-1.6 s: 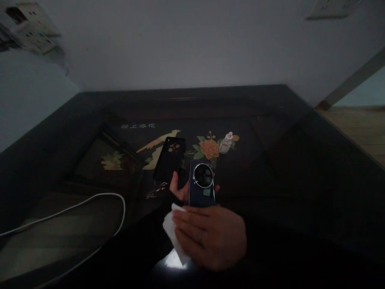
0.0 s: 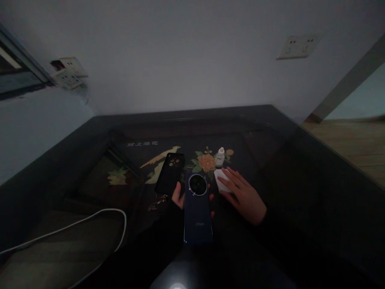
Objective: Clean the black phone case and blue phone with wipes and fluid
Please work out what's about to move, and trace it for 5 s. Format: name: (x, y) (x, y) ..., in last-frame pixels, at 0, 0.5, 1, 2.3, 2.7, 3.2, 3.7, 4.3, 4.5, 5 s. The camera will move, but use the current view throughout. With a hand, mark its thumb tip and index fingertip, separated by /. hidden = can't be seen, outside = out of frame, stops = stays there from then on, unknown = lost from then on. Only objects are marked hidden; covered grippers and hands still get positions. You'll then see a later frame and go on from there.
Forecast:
blue phone: (198, 206) (195, 181) (212, 184) (215, 180) (217, 176) (213, 179) (211, 179) (206, 184) (204, 184) (200, 180)
black phone case with charm: (170, 173) (170, 173) (174, 169) (184, 173) (198, 180) (195, 181) (196, 185) (200, 188) (201, 187) (198, 182)
left hand: (181, 182)/(201, 180) (192, 178)/(178, 163) (181, 172)/(177, 153) (178, 176)/(175, 169) (195, 196)/(188, 168) (205, 202)/(194, 170) (209, 193)/(195, 171) (213, 196)/(198, 176) (212, 195)/(198, 176) (206, 188)/(195, 172)
right hand: (222, 192)/(216, 179) (200, 196)/(203, 170) (219, 174)/(213, 169) (223, 170)/(219, 163) (223, 170)/(221, 159) (220, 175)/(217, 162) (219, 176)/(217, 162) (213, 183)/(213, 168) (214, 181)/(211, 168) (212, 181)/(211, 163)

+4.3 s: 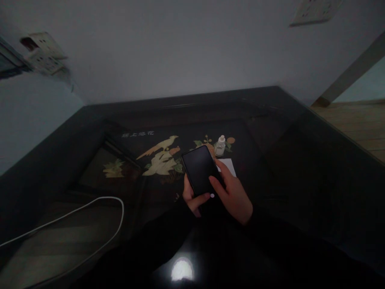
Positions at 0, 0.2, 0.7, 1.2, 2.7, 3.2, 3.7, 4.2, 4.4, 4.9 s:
blue phone: (203, 178) (202, 178) (197, 174) (192, 166) (211, 189) (217, 186) (198, 166) (200, 167) stops
black phone case with charm: (197, 181) (199, 180) (195, 174) (191, 167) (211, 189) (217, 186) (198, 167) (201, 168) stops
left hand: (211, 192)/(195, 168) (210, 190)/(195, 168) (203, 183)/(191, 164) (196, 178)/(186, 154) unknown
right hand: (211, 176)/(211, 159) (213, 175)/(209, 160) (210, 175)/(209, 154) (208, 194)/(204, 199) (225, 160)/(217, 157) (230, 154)/(222, 153) (216, 180)/(213, 159) (214, 182)/(213, 164) stops

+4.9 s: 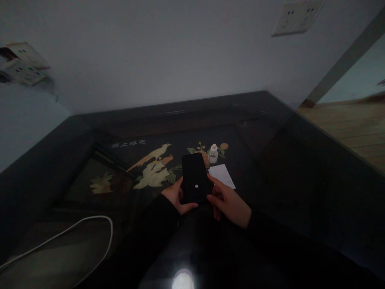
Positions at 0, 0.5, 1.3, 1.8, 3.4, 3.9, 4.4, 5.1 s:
white wipe: (222, 176) (222, 176) (215, 180) stops
left hand: (196, 204)/(186, 176) (196, 203)/(182, 178) (189, 201)/(182, 176) (189, 201)/(182, 177) (133, 169)/(137, 169) (142, 172)/(146, 172) unknown
right hand: (208, 197)/(206, 176) (208, 196)/(205, 178) (219, 186)/(210, 178) (219, 168)/(219, 152) unknown

